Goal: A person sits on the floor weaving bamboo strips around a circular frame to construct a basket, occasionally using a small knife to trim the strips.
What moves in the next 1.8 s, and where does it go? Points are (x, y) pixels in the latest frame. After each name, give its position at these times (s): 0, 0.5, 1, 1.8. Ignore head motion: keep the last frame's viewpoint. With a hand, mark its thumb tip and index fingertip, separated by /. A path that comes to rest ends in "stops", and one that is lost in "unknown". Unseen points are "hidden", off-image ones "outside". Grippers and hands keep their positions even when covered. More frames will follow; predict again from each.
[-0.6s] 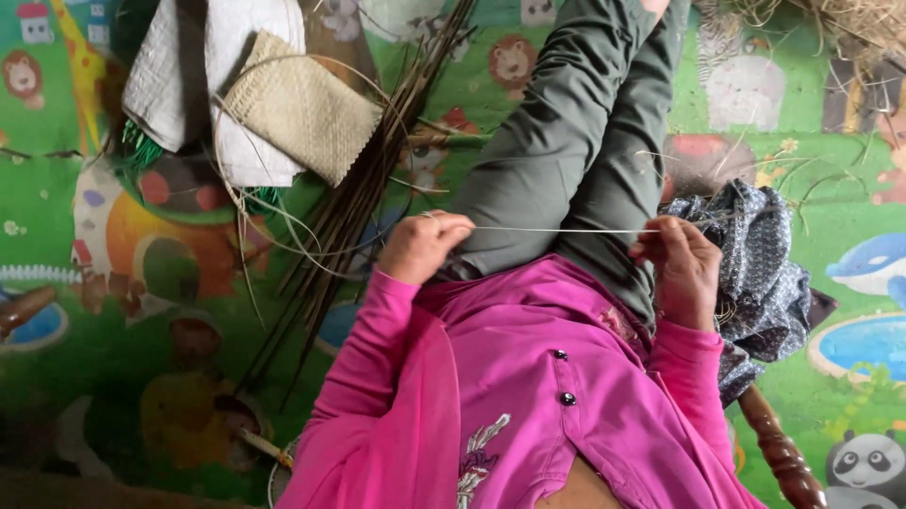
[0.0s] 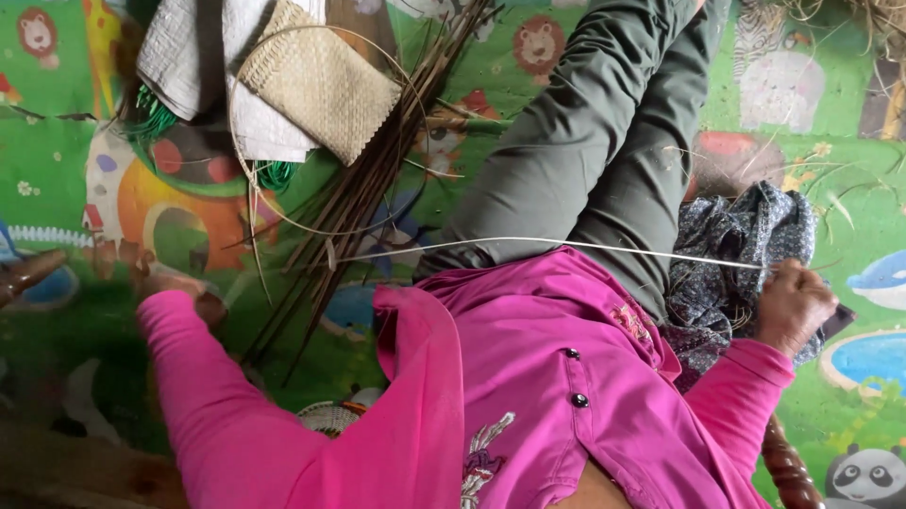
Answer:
thin pale bamboo strip: (545, 240) (529, 244) stops
curled bamboo strip: (231, 106) (231, 106) (217, 105) (137, 48)
left hand: (185, 274)/(178, 280) (428, 196)/(397, 173) (396, 196)/(397, 192) (385, 130)/(379, 118)
right hand: (789, 262)/(777, 267) (784, 249)/(806, 235) (704, 223)/(707, 208) (693, 225)/(693, 216)

